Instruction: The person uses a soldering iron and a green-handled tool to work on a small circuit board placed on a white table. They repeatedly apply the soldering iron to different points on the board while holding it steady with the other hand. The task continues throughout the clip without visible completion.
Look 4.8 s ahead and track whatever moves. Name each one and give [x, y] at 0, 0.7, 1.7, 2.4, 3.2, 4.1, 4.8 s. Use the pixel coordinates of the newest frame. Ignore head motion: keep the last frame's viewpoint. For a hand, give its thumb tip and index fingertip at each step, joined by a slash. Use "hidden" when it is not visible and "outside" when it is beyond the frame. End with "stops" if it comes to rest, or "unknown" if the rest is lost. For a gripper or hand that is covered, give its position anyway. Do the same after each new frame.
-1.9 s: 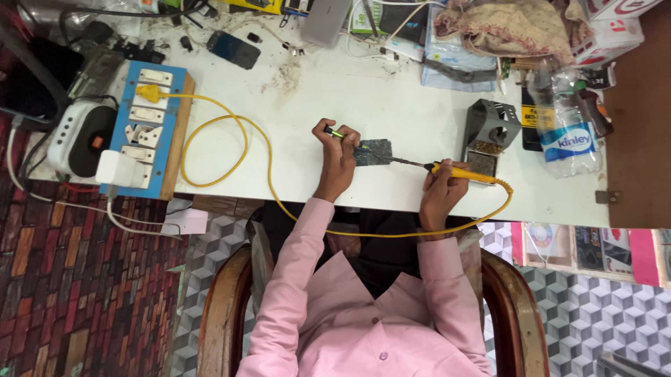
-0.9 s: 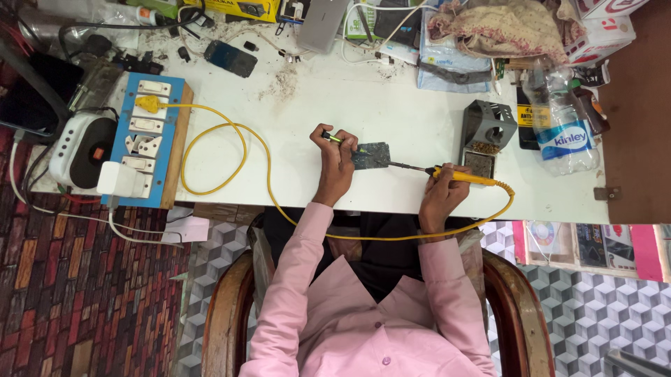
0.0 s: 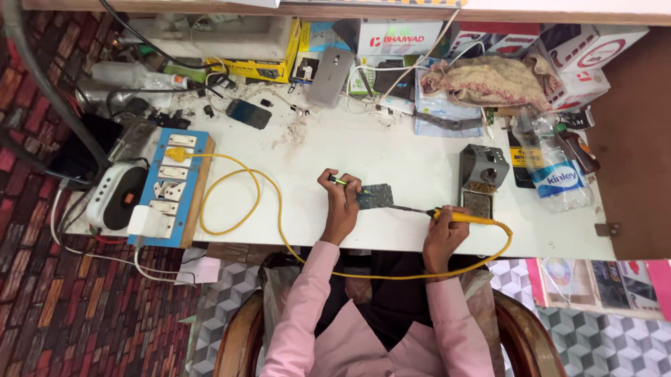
green-handled screwdriver: [345, 184] [345, 185] [345, 186] [344, 187] [344, 187] [336, 187] [331, 188]
left hand: [352, 180]/[342, 174] [353, 182]/[342, 177] [352, 183]/[342, 178] [353, 183]/[342, 178] [352, 184]/[341, 178] [343, 180]/[334, 178] [332, 181]/[323, 178]

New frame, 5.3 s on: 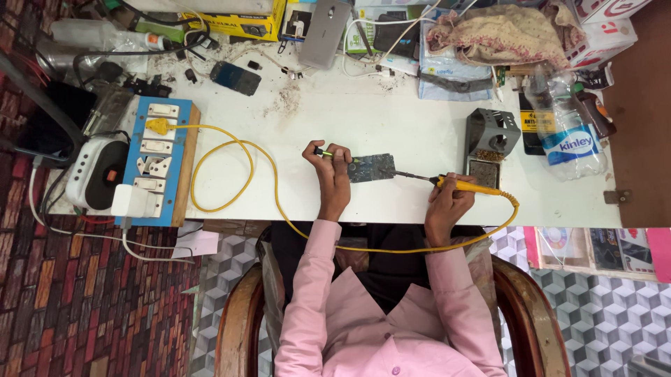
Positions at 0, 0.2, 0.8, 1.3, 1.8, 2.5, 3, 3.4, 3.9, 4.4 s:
green-handled screwdriver: [334, 156] [336, 156] [335, 159] [336, 158] [336, 158] [337, 157] [339, 158] [339, 156] [341, 150] [352, 139]
left hand: [339, 149]/[329, 144] [343, 149]/[331, 144] [341, 153]/[332, 148] [340, 150]/[331, 148] [343, 152]/[333, 149] [347, 152]/[338, 147] [348, 152]/[339, 149] [347, 151]/[339, 146] [350, 143]/[340, 139] [355, 134]/[345, 124]

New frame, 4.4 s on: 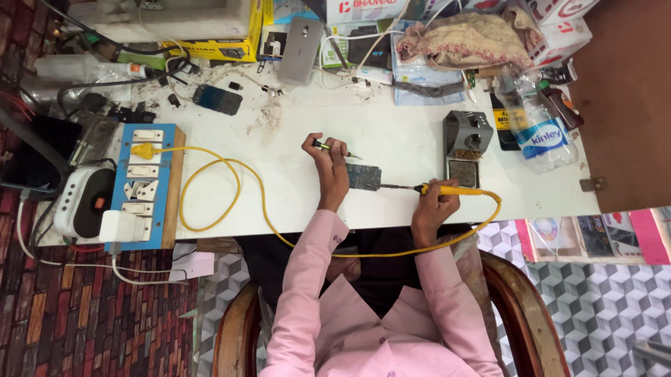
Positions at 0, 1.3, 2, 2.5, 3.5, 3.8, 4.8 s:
green-handled screwdriver: [333, 150] [321, 168] [323, 167] [322, 168] [326, 167] [325, 167] [334, 155]
left hand: [337, 145]/[326, 137] [328, 161]/[321, 158] [329, 159]/[321, 158] [330, 160]/[322, 157] [333, 159]/[325, 155] [330, 158]/[323, 154] [336, 146]/[327, 141]
right hand: [435, 181]/[434, 190] [433, 171]/[428, 179] [431, 172]/[428, 180] [433, 171]/[429, 175] [433, 171]/[431, 179] stops

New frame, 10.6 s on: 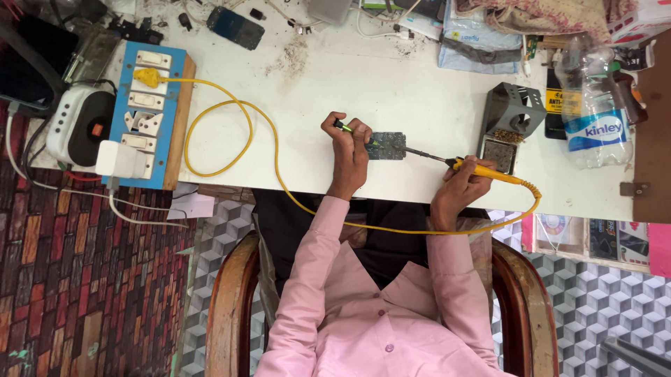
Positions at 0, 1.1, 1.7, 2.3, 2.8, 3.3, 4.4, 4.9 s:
yellow soldering iron: [467, 167] [467, 163] [492, 170] [475, 164] [465, 164] stops
right hand: [473, 158]/[468, 163] [470, 153]/[466, 161] [488, 161]/[496, 159] [484, 152]/[470, 162] [470, 152]/[461, 161] stops

